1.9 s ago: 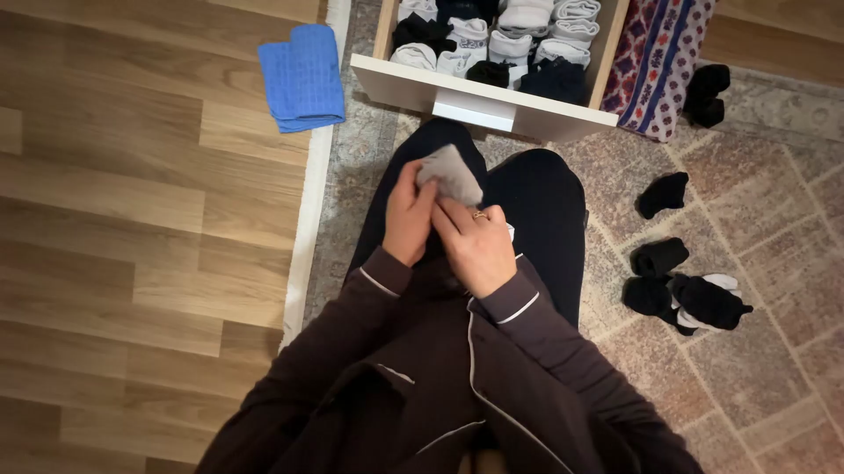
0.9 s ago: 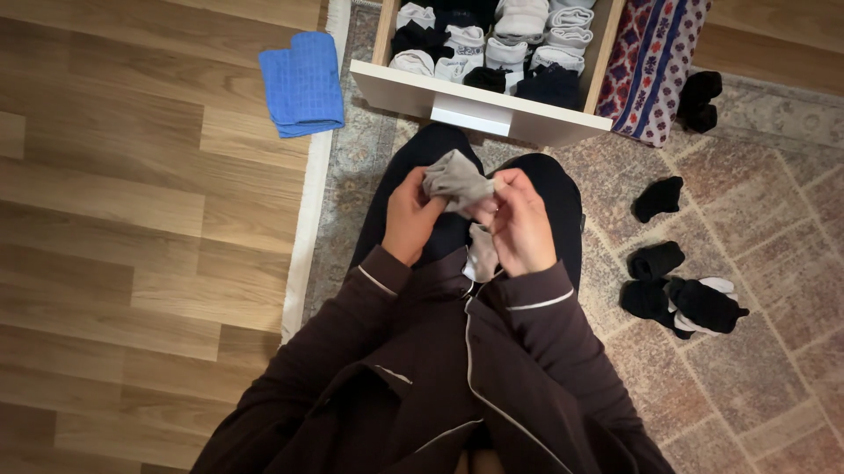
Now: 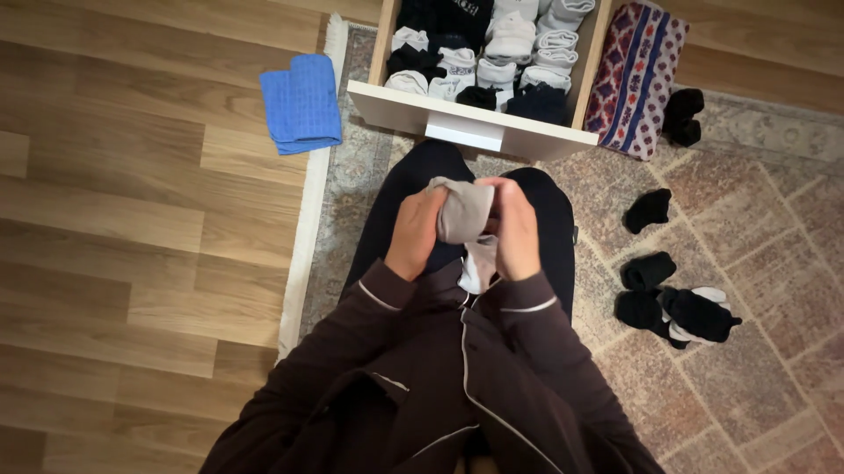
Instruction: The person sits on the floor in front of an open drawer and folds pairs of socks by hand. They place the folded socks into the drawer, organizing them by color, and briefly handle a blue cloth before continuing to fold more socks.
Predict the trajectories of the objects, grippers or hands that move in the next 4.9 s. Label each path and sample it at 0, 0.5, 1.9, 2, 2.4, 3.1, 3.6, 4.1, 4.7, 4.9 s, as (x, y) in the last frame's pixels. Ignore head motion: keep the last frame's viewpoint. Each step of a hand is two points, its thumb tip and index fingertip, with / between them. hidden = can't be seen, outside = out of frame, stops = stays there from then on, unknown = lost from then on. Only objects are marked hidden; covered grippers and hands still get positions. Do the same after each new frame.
light grey sock pair: (463, 209) (479, 213) (476, 147) (471, 122) outside hidden hidden hidden hidden hidden
black ankle sock pair: (646, 211) (646, 211) (646, 211) (646, 211) (646, 211) (646, 211) (646, 211) (662, 236) (592, 196) (588, 169)
left hand: (441, 189)/(463, 197) (478, 204)/(453, 194) (470, 157)/(465, 129) (468, 128)/(465, 106) (422, 1)/outside (426, 40)/(429, 5) (526, 91)/(540, 51) (549, 128)/(556, 103) (601, 205)/(608, 159) (577, 175)/(580, 127)
right hand: (503, 189)/(480, 184) (482, 218)/(494, 206) (491, 161)/(502, 138) (488, 135)/(496, 111) outside outside (668, 198)/(674, 200) (653, 236)/(689, 232) (606, 223)/(615, 213) (619, 198)/(627, 182)

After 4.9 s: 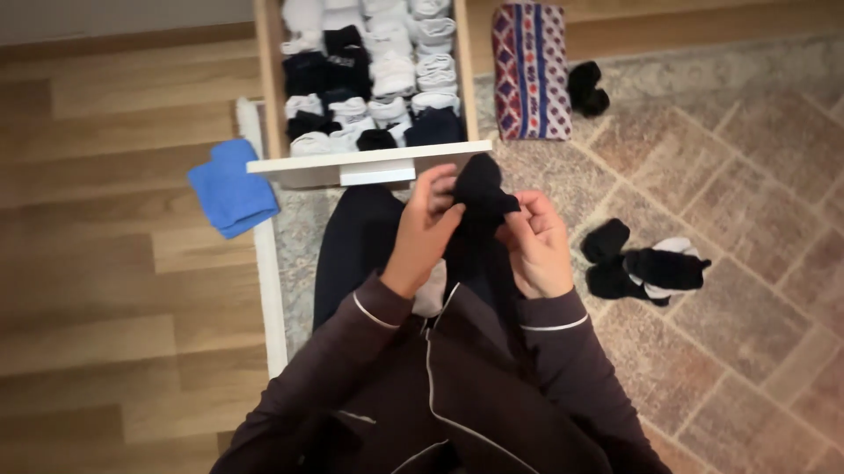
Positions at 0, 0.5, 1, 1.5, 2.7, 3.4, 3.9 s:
black ankle sock pair: (483, 195) (449, 223) (427, 239) (375, 217) (398, 267) (387, 246) (400, 233)
left hand: (465, 208)/(455, 168) (418, 244)/(417, 229) (391, 233)/(402, 225) (347, 235)/(347, 206) (378, 266)/(374, 251) (357, 264)/(387, 256) (339, 246)/(333, 269)
right hand: (509, 214)/(512, 199) (456, 250)/(460, 232) (437, 221)/(433, 215) (469, 221)/(473, 209) (414, 275)/(420, 262) (422, 223)/(391, 230) (458, 195)/(451, 199)

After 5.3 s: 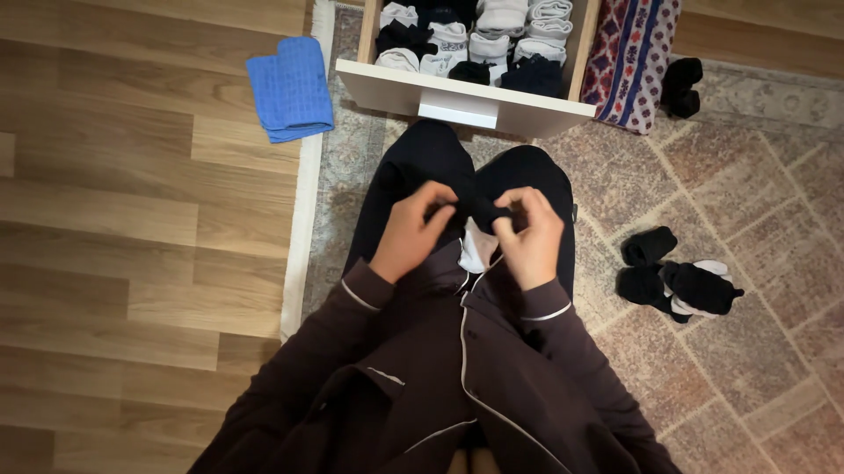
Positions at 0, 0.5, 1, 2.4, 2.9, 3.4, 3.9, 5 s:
black ankle sock pair: (480, 211) (503, 195) (485, 188) (479, 153) (466, 179) (459, 206) (462, 213) (483, 180)
left hand: (451, 212)/(452, 201) (449, 205)/(450, 197) (390, 159)/(399, 167) (447, 146)/(470, 130) (445, 180)/(452, 154) (436, 195)/(441, 170) (447, 216)/(454, 192) (422, 189)/(435, 178)
right hand: (505, 216)/(504, 203) (549, 177)/(540, 174) (585, 164)/(577, 158) (526, 160)/(559, 148) (484, 199)/(500, 189) (481, 235)/(493, 213) (474, 228)/(480, 205) (572, 143)/(562, 148)

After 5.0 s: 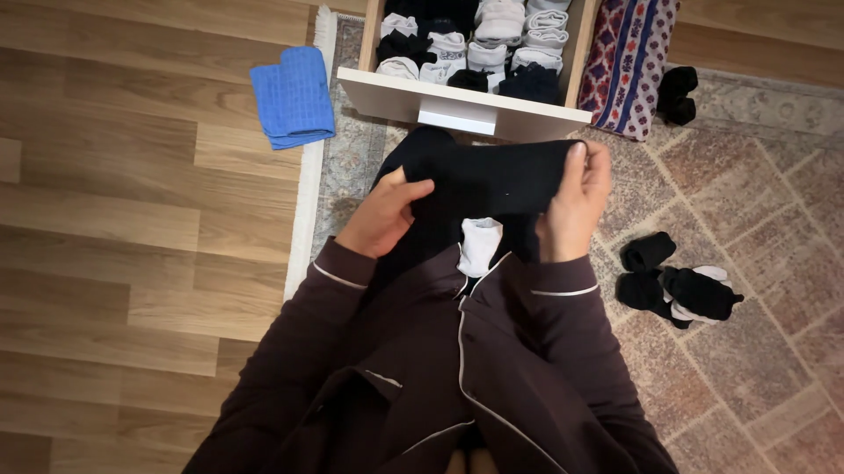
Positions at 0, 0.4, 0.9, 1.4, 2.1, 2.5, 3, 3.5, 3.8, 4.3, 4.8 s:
black ankle sock pair: (491, 179) (504, 187) (441, 209) (432, 213) (435, 228) (432, 237) (435, 222) (426, 211) (412, 218) (410, 205) (448, 185)
left hand: (430, 186)/(443, 176) (425, 183)/(421, 171) (361, 175)/(363, 166) (383, 179)/(373, 185) (390, 209)/(384, 206) (400, 224)/(379, 206) (401, 208)/(398, 195) (408, 211)/(403, 199) (401, 210)/(392, 199) (414, 205)/(400, 194) (443, 196)/(435, 177)
right hand: (580, 145)/(569, 149) (600, 153)/(589, 155) (522, 193)/(516, 198) (478, 192)/(489, 193) (481, 206)/(490, 206) (464, 225)/(476, 223) (477, 206)/(471, 203) (456, 193)/(461, 177) (435, 205)/(432, 200) (425, 214)/(431, 198) (462, 196)/(471, 191)

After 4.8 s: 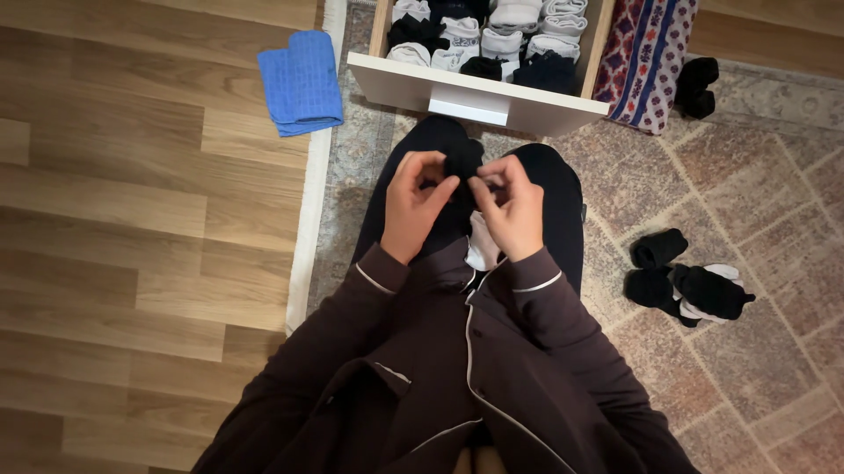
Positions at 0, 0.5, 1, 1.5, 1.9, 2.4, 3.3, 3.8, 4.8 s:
black ankle sock pair: (459, 169) (481, 164) (491, 205) (480, 181) (495, 176) (507, 130) (583, 2) (579, 26) (573, 36)
left hand: (453, 180)/(445, 159) (470, 175)/(467, 169) (473, 161)/(476, 162) (486, 176)/(481, 161) (492, 153)/(482, 143) (505, 98)/(484, 97) (473, 30)/(475, 32) (485, 27)/(494, 22) (489, 14)/outside
right hand: (473, 180)/(484, 175) (473, 196)/(495, 174) (515, 189)/(504, 190) (514, 195)/(507, 185) (516, 169)/(509, 147) (495, 144)/(512, 108) (579, 14)/outside (574, 36)/(585, 20) (567, 48)/(584, 29)

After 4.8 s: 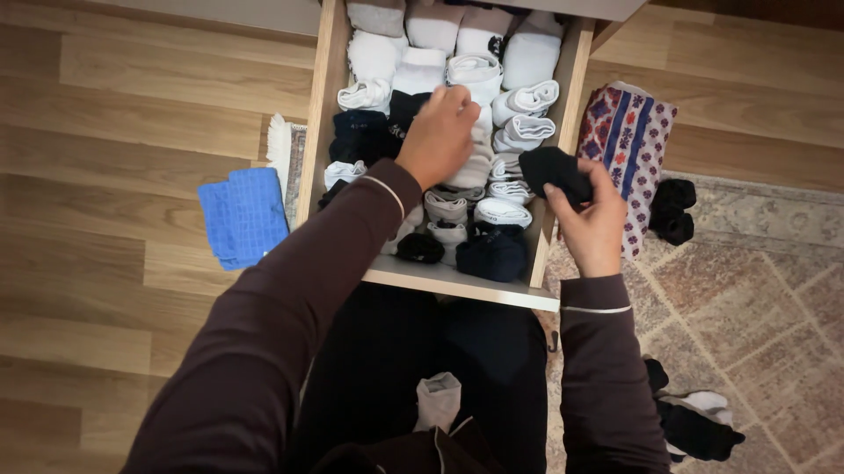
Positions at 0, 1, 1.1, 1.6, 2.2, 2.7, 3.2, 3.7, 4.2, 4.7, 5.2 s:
black ankle sock pair: (555, 175) (689, 133) (743, 138) (709, 103) hidden hidden hidden hidden hidden hidden hidden
white drawer of mostly black socks: (580, 8) outside (466, 1) (447, 204) (433, 277) stops
crumpled thin black socks: (673, 211) (673, 211) (673, 211) (673, 211) (673, 211) (673, 211) (673, 211) (673, 211) (680, 213) (565, 440) outside
left hand: (464, 135)/(475, 117) (488, 7)/(491, 0) (482, 65)/(483, 64) (462, 258)/(461, 256) (536, 253)/(555, 160) (514, 352)/(543, 333) (474, 404)/(496, 392) (484, 389)/(506, 378) (469, 372)/(492, 351) (524, 397)/(532, 345) (406, 400)/(416, 379)
right hand: (549, 188)/(567, 168) (665, 152)/(719, 131) (715, 156)/(824, 129) (712, 124)/(806, 86) (785, 257)/(829, 249) (704, 350)/(726, 348) (557, 320)/(574, 323) (616, 358)/(638, 350) (647, 224)/(665, 213) (551, 344)/(574, 354) (528, 370)/(553, 360)

